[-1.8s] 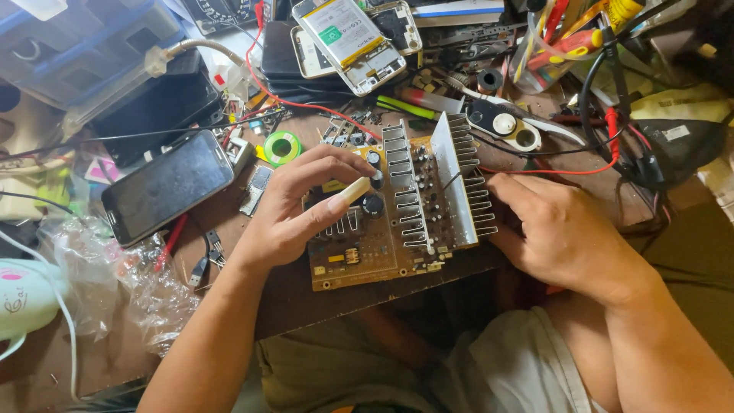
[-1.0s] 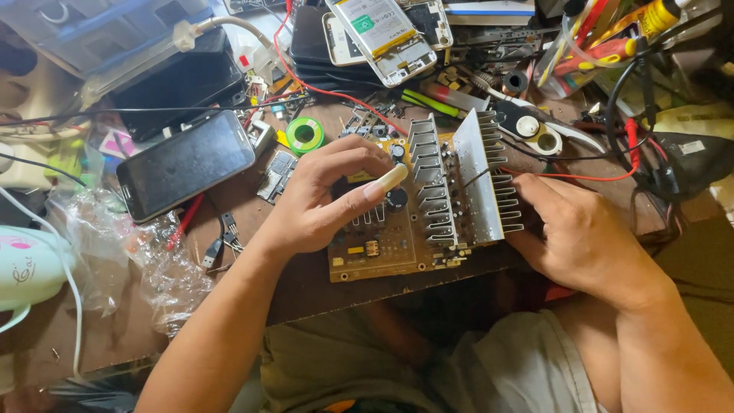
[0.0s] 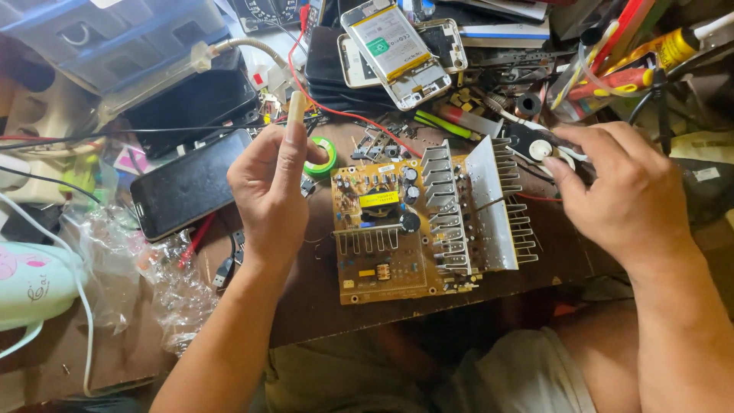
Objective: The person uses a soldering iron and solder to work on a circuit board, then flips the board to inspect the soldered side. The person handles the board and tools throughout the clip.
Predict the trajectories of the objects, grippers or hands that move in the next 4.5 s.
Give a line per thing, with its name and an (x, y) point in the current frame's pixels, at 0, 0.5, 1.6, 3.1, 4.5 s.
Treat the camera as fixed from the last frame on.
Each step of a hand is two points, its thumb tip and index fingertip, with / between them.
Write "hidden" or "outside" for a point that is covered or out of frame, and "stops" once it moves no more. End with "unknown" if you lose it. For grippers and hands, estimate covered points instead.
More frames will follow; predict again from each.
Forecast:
black smartphone: (193, 185) (193, 185) (223, 173) (141, 128) (206, 152)
white solder spool: hidden hidden hidden (170, 196) (473, 170)
left hand: (294, 129)/(319, 160) (342, 161)/(352, 185) (282, 210)/(244, 140) (186, 136)/(142, 94) (266, 163)/(221, 120)
right hand: (557, 161)/(558, 130) (526, 158)/(536, 126) (528, 160)/(540, 126) (314, 208)/(289, 198) (517, 161)/(499, 150)

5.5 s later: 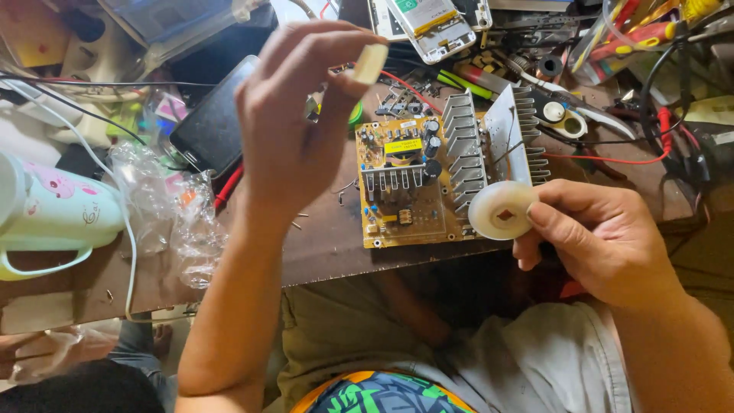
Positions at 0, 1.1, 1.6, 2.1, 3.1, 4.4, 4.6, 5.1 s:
white solder spool: (503, 211) (361, 215) (357, 235) hidden hidden hidden hidden (390, 251)
orange and black soldering iron: hidden hidden hidden (668, 220) (512, 285) (502, 281) (500, 281) (503, 274)
left hand: (360, 71)/(377, 49) (381, 189)/(380, 192) (388, 221)/(385, 224) (398, 240)/(383, 258) (412, 230)/(401, 253) (410, 230)/(397, 254) (409, 230)/(398, 254) (412, 231)/(402, 246)
right hand: (537, 209)/(511, 215) outside unknown

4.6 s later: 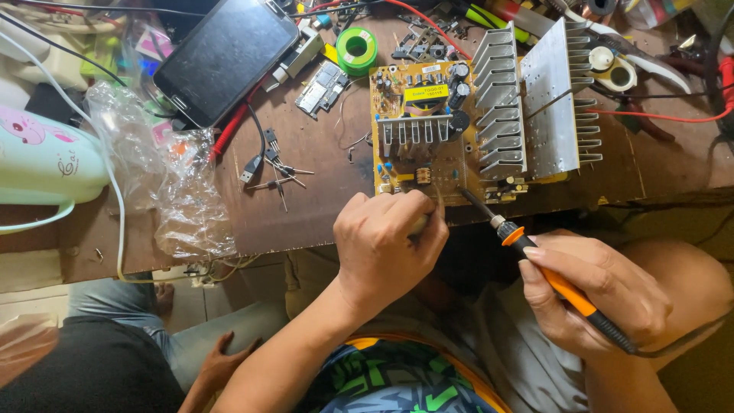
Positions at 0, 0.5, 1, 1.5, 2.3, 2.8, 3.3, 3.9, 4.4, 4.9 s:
white solder spool: hidden (418, 223) hidden hidden hidden hidden hidden (386, 225) hidden hidden
right hand: (529, 262)/(534, 247) (529, 250)/(534, 241) (521, 264)/(528, 251) (516, 271)/(520, 257) (513, 275)/(518, 260) (514, 274)/(517, 259) (512, 276)/(517, 258) (539, 286)/(549, 266) (534, 280)/(545, 259) (537, 282)/(546, 258)

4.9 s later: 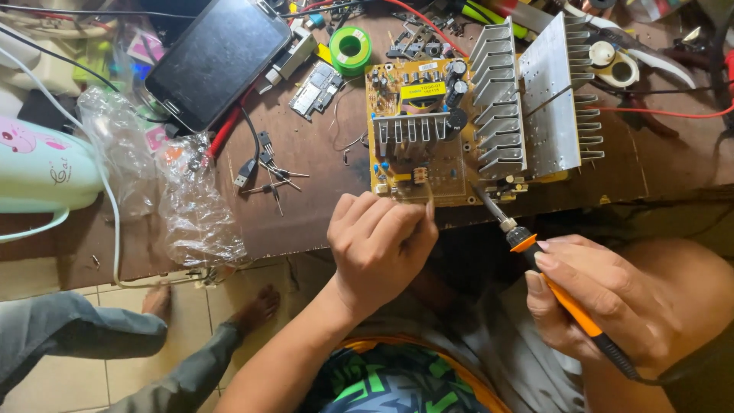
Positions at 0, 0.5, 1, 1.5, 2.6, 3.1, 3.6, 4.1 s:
white solder spool: hidden hidden hidden (387, 219) (415, 267) (409, 264) (404, 260) (398, 257)
orange and black soldering iron: (542, 263) (527, 257) (534, 259) (549, 265) (592, 250) (591, 279) (605, 279) (596, 265)
left hand: (429, 200)/(416, 226) (424, 198)/(421, 229) (426, 201)/(417, 215) (413, 198)/(401, 212) (449, 256)/(442, 265) (500, 290)/(493, 290) (491, 292)/(498, 280) (434, 246)/(433, 251)
right hand: (539, 285)/(548, 260) (522, 279)/(531, 257) (526, 279)/(538, 255) (541, 286)/(557, 263) (554, 310)/(569, 275) (529, 304)/(586, 325) (546, 300)/(598, 319) (536, 305)/(572, 293)

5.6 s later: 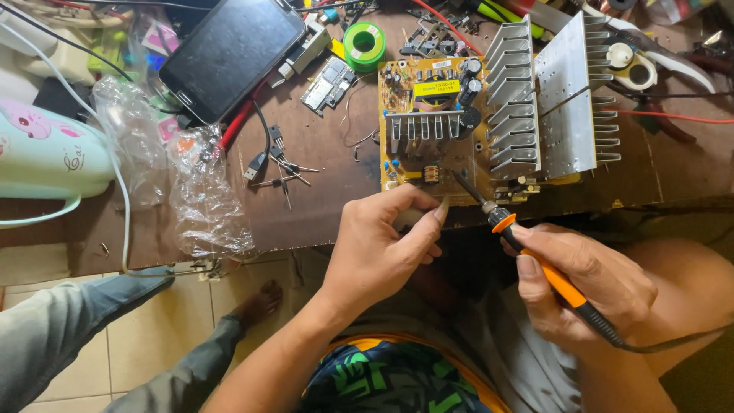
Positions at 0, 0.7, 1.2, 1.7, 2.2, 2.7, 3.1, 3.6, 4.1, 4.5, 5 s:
orange and black soldering iron: (526, 247) (524, 243) (525, 240) (533, 242) (547, 220) (546, 225) (530, 237) (516, 244) (531, 243) (524, 242) (520, 239)
right hand: (529, 253)/(524, 232) (524, 248)/(519, 230) (526, 240)/(518, 228) (524, 245)/(510, 220) (533, 215)/(524, 195) (536, 222)/(522, 201) (530, 254)/(513, 212) (511, 256)/(504, 232) (537, 260)/(528, 231) (522, 252)/(513, 226) (518, 248)/(510, 226)

